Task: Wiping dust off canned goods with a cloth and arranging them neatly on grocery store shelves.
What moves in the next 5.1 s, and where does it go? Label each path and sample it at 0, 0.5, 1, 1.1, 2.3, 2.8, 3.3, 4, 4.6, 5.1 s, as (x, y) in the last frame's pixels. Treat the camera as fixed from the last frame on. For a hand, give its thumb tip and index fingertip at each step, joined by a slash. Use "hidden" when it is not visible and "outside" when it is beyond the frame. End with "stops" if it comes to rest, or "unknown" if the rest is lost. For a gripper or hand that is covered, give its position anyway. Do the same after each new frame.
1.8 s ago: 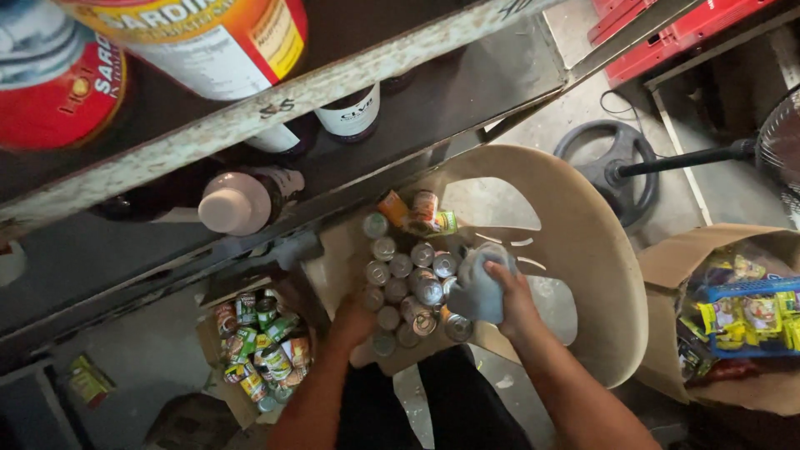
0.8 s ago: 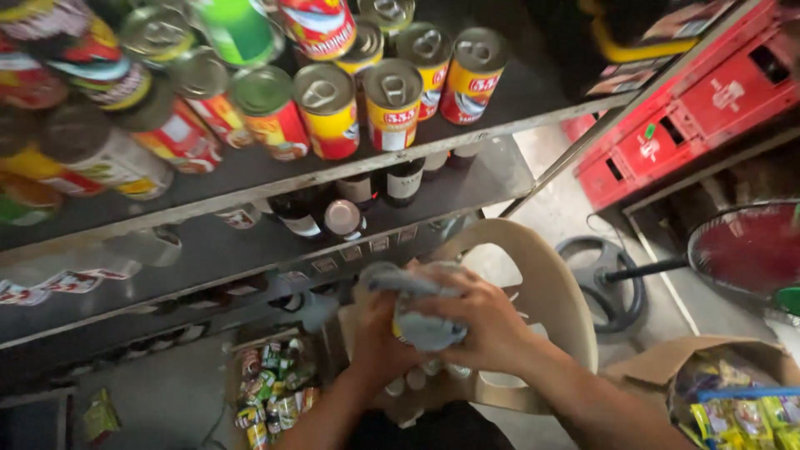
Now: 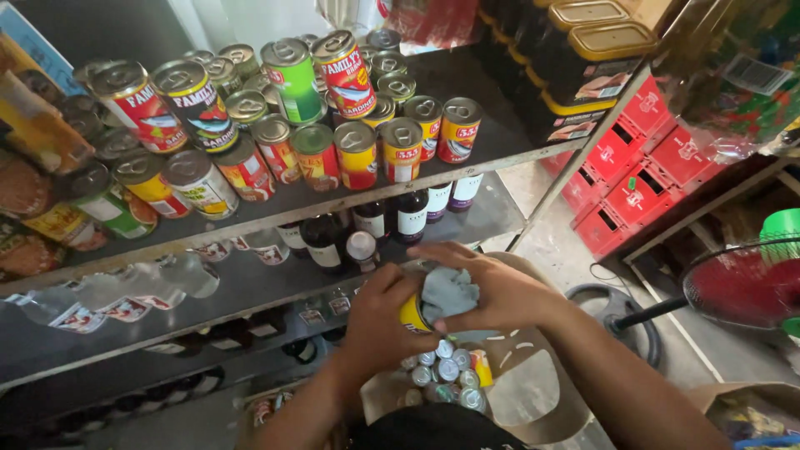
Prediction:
light blue cloth: (448, 294) (434, 292) (409, 314) (419, 291) (471, 270) hidden hidden hidden hidden hidden
yellow Argentina can: (416, 312) (397, 308) (381, 255) (378, 259) (434, 307) (414, 258) (365, 141) outside outside outside
left hand: (436, 329)/(424, 282) (430, 326)/(403, 267) (382, 250)/(389, 243) (379, 255)/(391, 251) (451, 319)/(436, 289) unknown
right hand: (440, 322)/(423, 261) (439, 307)/(429, 249) (387, 324)/(388, 281) (395, 308)/(395, 268) (493, 257)/(470, 252) unknown

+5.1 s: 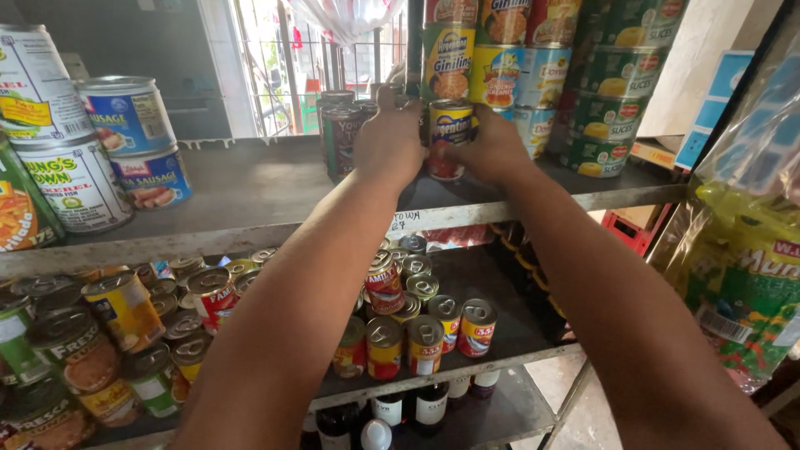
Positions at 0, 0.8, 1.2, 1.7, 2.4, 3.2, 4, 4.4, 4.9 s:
yellow Argentina can: (449, 140) (500, 140) (491, 137) hidden hidden hidden hidden hidden hidden
left hand: (424, 154)/(416, 111) (487, 147)/(484, 134) (473, 143)/(471, 134) (518, 221)/(510, 218) outside outside outside outside outside
right hand: (442, 156)/(468, 109) (506, 147)/(533, 118) (506, 160)/(511, 151) (562, 212)/(557, 208) outside outside outside outside outside

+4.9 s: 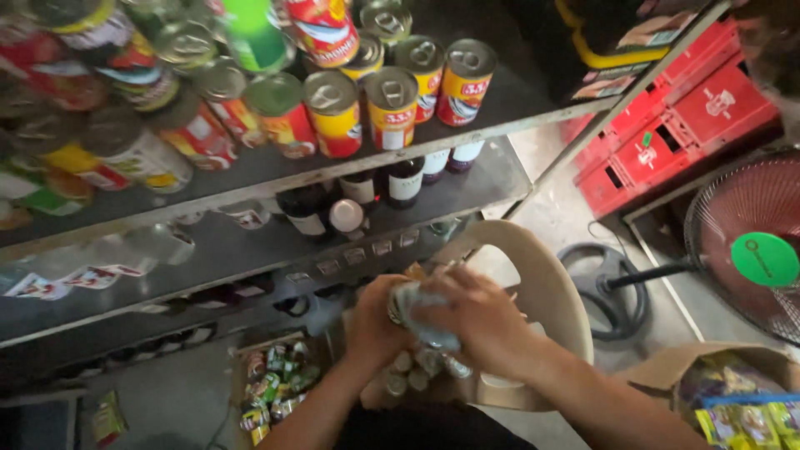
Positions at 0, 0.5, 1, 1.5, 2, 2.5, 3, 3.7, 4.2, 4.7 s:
light blue cloth: (428, 318) (377, 367) (380, 352) (356, 441) outside (407, 330) (383, 288) (372, 321) stops
green Fresca tuna can: (401, 304) (392, 309) (381, 315) (373, 322) (372, 318) (371, 314) (386, 344) (329, 359) (375, 276) hidden
left hand: (424, 323)/(411, 283) (399, 316)/(383, 273) (397, 338)/(381, 286) (341, 279)/(381, 275) (359, 272)/(395, 268) (368, 295)/(377, 283) (406, 349)/(395, 322) (345, 355)/(329, 338) (407, 305)/(383, 235) unknown
right hand: (443, 339)/(415, 310) (419, 359)/(379, 319) (425, 315)/(407, 277) (403, 276)/(409, 247) (410, 322)/(432, 279) (441, 288)/(417, 280) (416, 290)/(394, 296) (394, 346)/(397, 331) (400, 317)/(395, 232) unknown

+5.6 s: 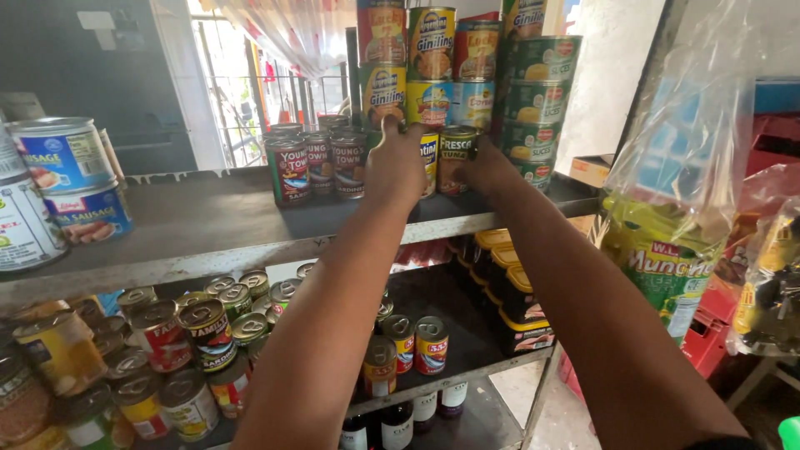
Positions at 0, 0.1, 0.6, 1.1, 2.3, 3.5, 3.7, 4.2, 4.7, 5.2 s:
left hand: (414, 163)/(420, 129) (411, 162)/(417, 130) (404, 151)/(415, 128) (442, 271)/(431, 271) outside outside outside outside outside outside
right hand: (455, 174)/(468, 143) (453, 175)/(467, 144) (455, 173)/(471, 133) (492, 256)/(498, 245) outside outside outside outside outside outside

